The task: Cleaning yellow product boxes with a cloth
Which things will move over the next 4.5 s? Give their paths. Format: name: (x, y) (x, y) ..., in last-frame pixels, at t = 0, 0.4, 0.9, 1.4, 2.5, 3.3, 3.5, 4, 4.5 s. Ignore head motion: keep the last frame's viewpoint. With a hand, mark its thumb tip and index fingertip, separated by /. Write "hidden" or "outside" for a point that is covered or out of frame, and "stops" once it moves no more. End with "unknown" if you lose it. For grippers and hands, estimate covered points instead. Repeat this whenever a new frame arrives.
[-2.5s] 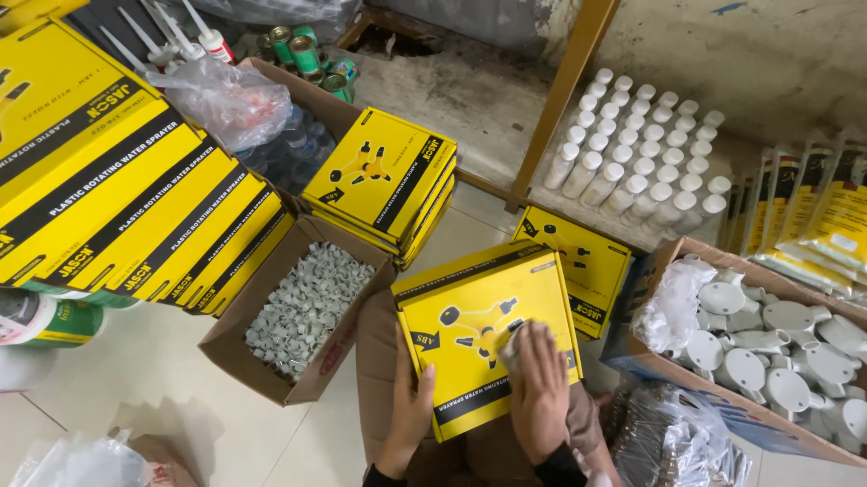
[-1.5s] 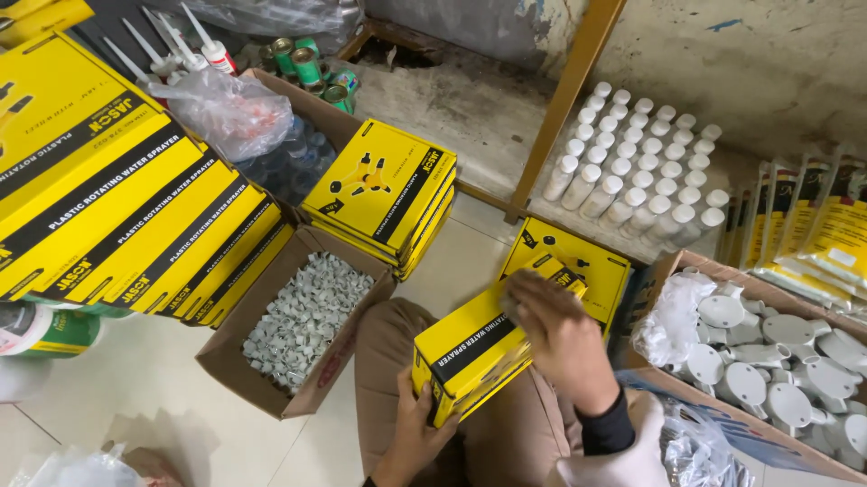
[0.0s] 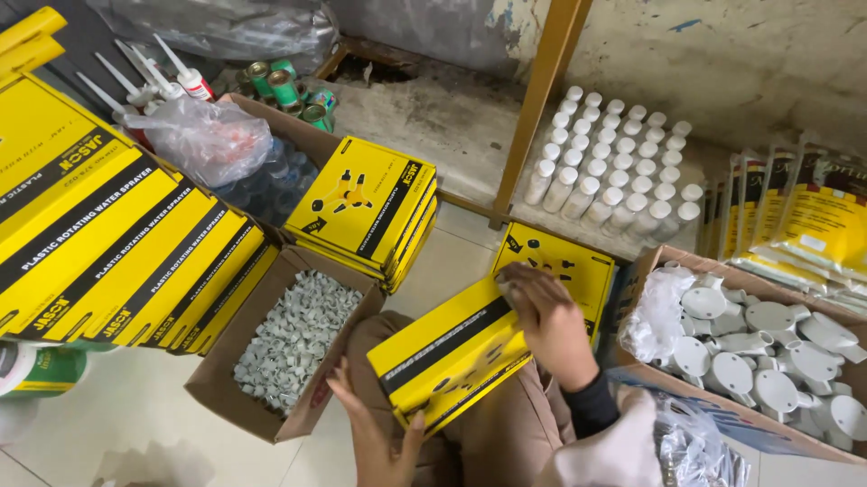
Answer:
yellow sprayer box: (454, 356) (433, 373) (499, 330) (484, 345) (461, 336) (446, 338) (443, 340) (408, 380) (446, 369)
small grey cloth: (507, 281) (518, 309) (611, 312) (502, 301) (527, 266) (523, 280) (514, 286) (467, 329) (476, 333)
left hand: (416, 414)/(327, 379) (511, 384)/(451, 291) (482, 391)/(409, 323) (465, 405)/(402, 350) (445, 391)/(379, 341) (416, 391)/(366, 335) (418, 390)/(365, 339) (480, 374)/(450, 310) (476, 382)/(472, 348)
right hand: (512, 291)/(503, 281) (539, 325)/(531, 304) (646, 319)/(633, 278) (500, 323)/(493, 292) (542, 266)/(530, 262) (527, 284)/(507, 278) (523, 286)/(502, 276) (472, 331)/(460, 301) (490, 353)/(476, 316)

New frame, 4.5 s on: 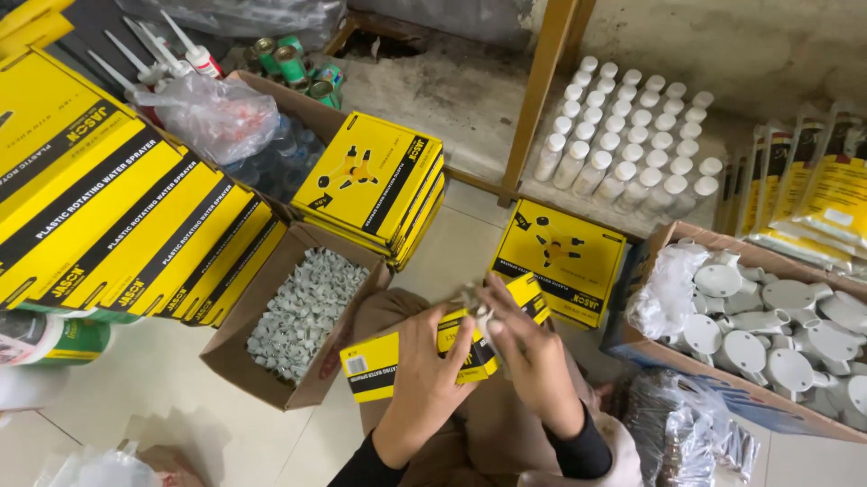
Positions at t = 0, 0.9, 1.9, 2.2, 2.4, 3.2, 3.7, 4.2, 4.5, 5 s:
yellow sprayer box: (447, 341) (488, 308) (539, 306) (527, 311) (495, 319) (490, 316) (477, 315) (467, 307) (510, 300) (487, 309)
small grey cloth: (477, 306) (567, 259) (507, 299) (462, 308) (516, 265) (517, 265) (540, 262) (575, 298) (477, 291) (547, 245)
left hand: (478, 354)/(471, 319) (468, 349)/(399, 292) (525, 350)/(481, 272) (487, 357)/(438, 309) (475, 363)/(417, 316) (461, 367)/(409, 320) (507, 348)/(474, 284) (506, 319)/(476, 251) (497, 352)/(447, 286) (455, 359)/(406, 307)
right hand: (490, 325)/(477, 288) (568, 277)/(570, 248) (514, 328)/(501, 306) (474, 333)/(452, 305) (514, 284)/(505, 264) (518, 280)/(504, 261) (554, 269)/(545, 246) (591, 289)/(591, 266) (486, 315)/(468, 282) (551, 259)/(544, 235)

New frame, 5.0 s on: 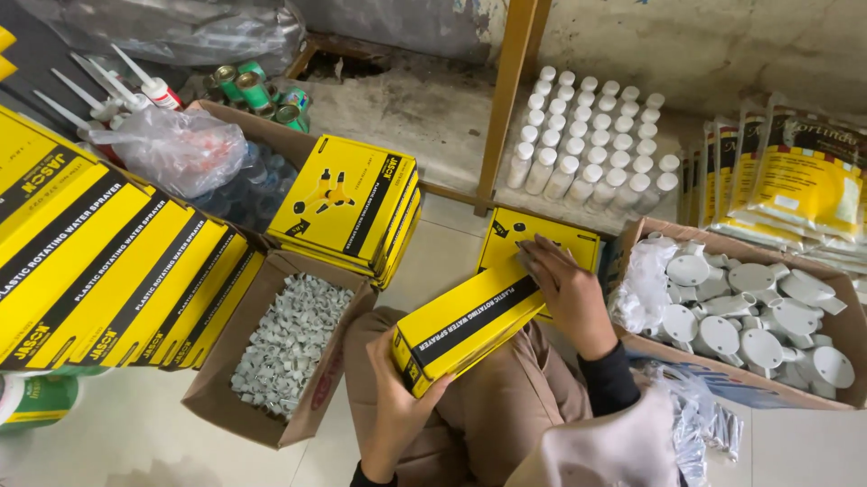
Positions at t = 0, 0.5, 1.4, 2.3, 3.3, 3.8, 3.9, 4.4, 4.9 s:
yellow sprayer box: (477, 322) (480, 331) (456, 352) (453, 361) (464, 364) (470, 356) (467, 356) (488, 354) (510, 311)
small grey cloth: (530, 254) (474, 299) (560, 316) (429, 283) (487, 287) (454, 385) (473, 358) hidden hidden
left hand: (450, 375)/(396, 327) (453, 393)/(400, 347) (418, 439)/(455, 416) (421, 387)/(362, 365) (437, 393)/(383, 360) (428, 381)/(385, 350) (424, 381)/(383, 349) (458, 426)/(395, 377) (472, 338)/(474, 315)
right hand: (535, 267)/(526, 244) (490, 317)/(462, 302) (574, 316)/(566, 314) (428, 299)/(419, 272) (492, 304)/(483, 277) (462, 415)/(446, 382) (486, 378)/(461, 355) (560, 309)/(543, 308) (571, 339)/(571, 312)

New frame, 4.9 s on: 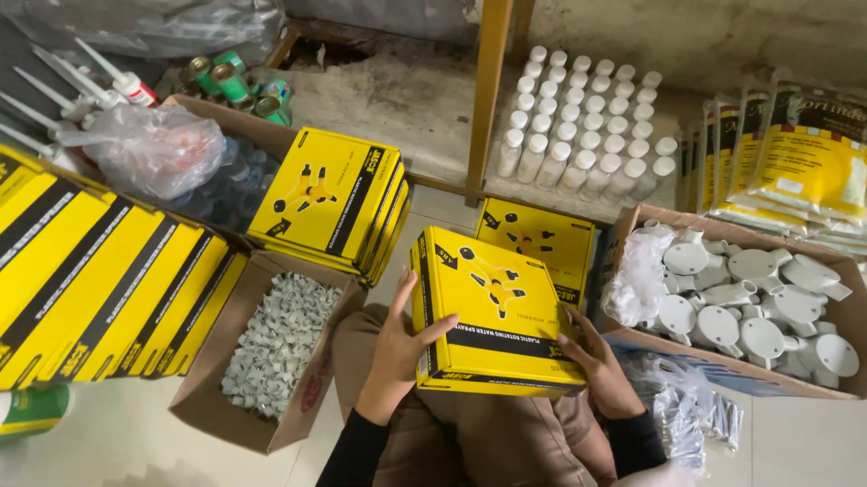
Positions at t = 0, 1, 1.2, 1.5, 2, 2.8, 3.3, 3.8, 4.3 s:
yellow sprayer box: (496, 311) (531, 242) (530, 242) (530, 240) (542, 242) stops
yellow sprayer box: (324, 195) (324, 195) (324, 195) (324, 195) (327, 196) (359, 201) (436, 298) (449, 322) (441, 317)
small grey cloth: hidden hidden hidden hidden (471, 244) (426, 234) (530, 348) (397, 342) (492, 280)
left hand: (456, 340)/(455, 319) (472, 216)/(468, 208) (480, 252)/(477, 222) (462, 272)/(469, 230) (336, 265)/(317, 239) (331, 237)/(292, 236) (386, 345)/(347, 312) (416, 378)/(372, 331) (408, 373)/(363, 324)
right hand: (561, 337)/(561, 308) (565, 282)/(580, 260) (565, 273)/(583, 254) (587, 286)/(582, 253) (490, 229)/(470, 212) (407, 201)/(430, 180) (543, 306)/(557, 292) (408, 358)/(388, 339) (508, 289)/(497, 262)

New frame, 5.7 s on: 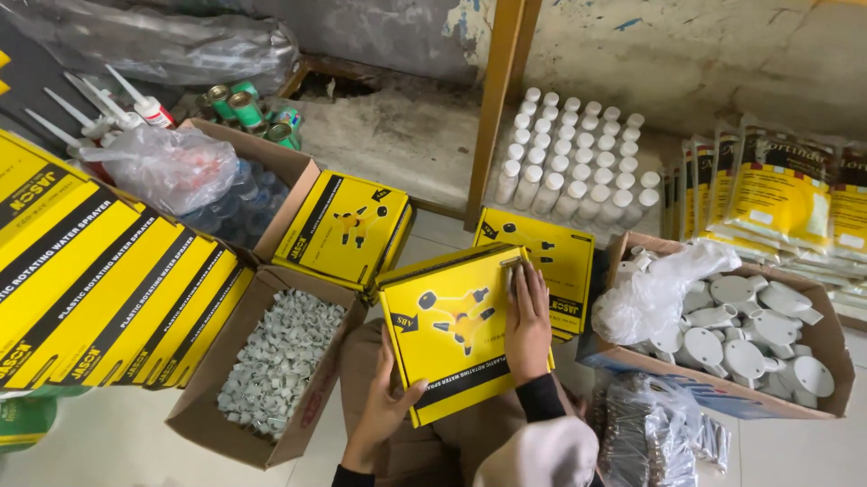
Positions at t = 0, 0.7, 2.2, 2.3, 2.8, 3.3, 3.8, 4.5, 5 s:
small grey cloth: (513, 277) (490, 257) (507, 252) (519, 269) (490, 287) (452, 309) (486, 268) (488, 260) (425, 336)
left hand: (426, 377)/(385, 326) (432, 380)/(379, 333) (440, 386)/(392, 332) (444, 386)/(395, 332) (419, 357)/(394, 327) (451, 380)/(399, 342) (456, 389)/(403, 352) (457, 400)/(405, 365) (459, 397)/(407, 361)
right hand: (513, 297)/(519, 268) (489, 272)/(495, 243) (509, 268)/(514, 238) (521, 285)/(528, 256) (459, 402)/(426, 393) (439, 340)/(415, 332) (489, 270)/(477, 264) (490, 260)/(481, 257) (428, 371)/(413, 353)

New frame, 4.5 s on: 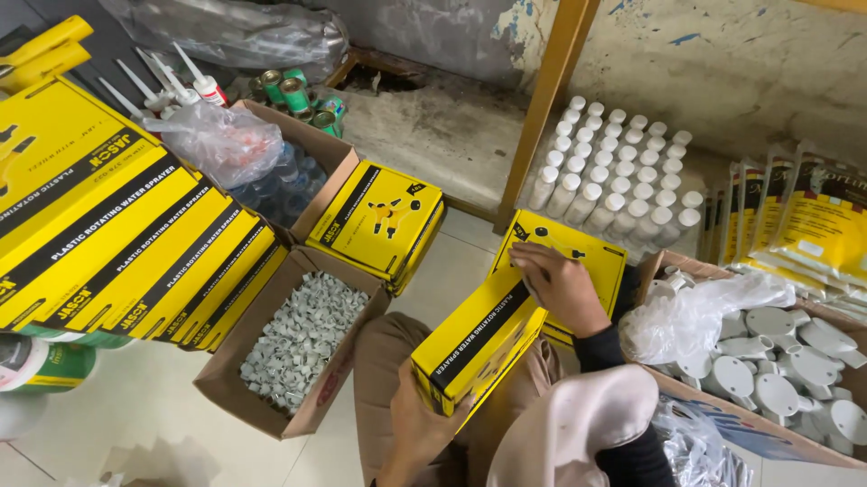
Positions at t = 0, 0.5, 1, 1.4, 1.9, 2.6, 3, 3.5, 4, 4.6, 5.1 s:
yellow sprayer box: (480, 341) (492, 327) (490, 331) (477, 344) (452, 339) (542, 345) (516, 345) (510, 356) (510, 352) (474, 359) (491, 343)
small grey cloth: (519, 262) (450, 329) (434, 337) (530, 263) (520, 280) (503, 309) (515, 295) (529, 280) (541, 267) (530, 304) (526, 283)
left hand: (472, 398)/(423, 357) (474, 395)/(426, 354) (466, 396)/(427, 348) (464, 393)/(420, 354) (429, 388)/(395, 344) (459, 423)/(451, 366) (463, 367)/(432, 288) (507, 361)/(496, 303) (491, 378)/(477, 310) (516, 360)/(482, 296) (509, 376)/(471, 308)
right hand: (521, 263)/(512, 259) (449, 363)/(436, 344) (432, 375)/(419, 353) (523, 277)/(516, 265) (532, 293)/(515, 291) (507, 308)/(494, 292) (432, 334)/(437, 333) (532, 282)/(529, 270) (555, 275)/(546, 258) (545, 313)/(535, 319) (537, 304)/(523, 276)

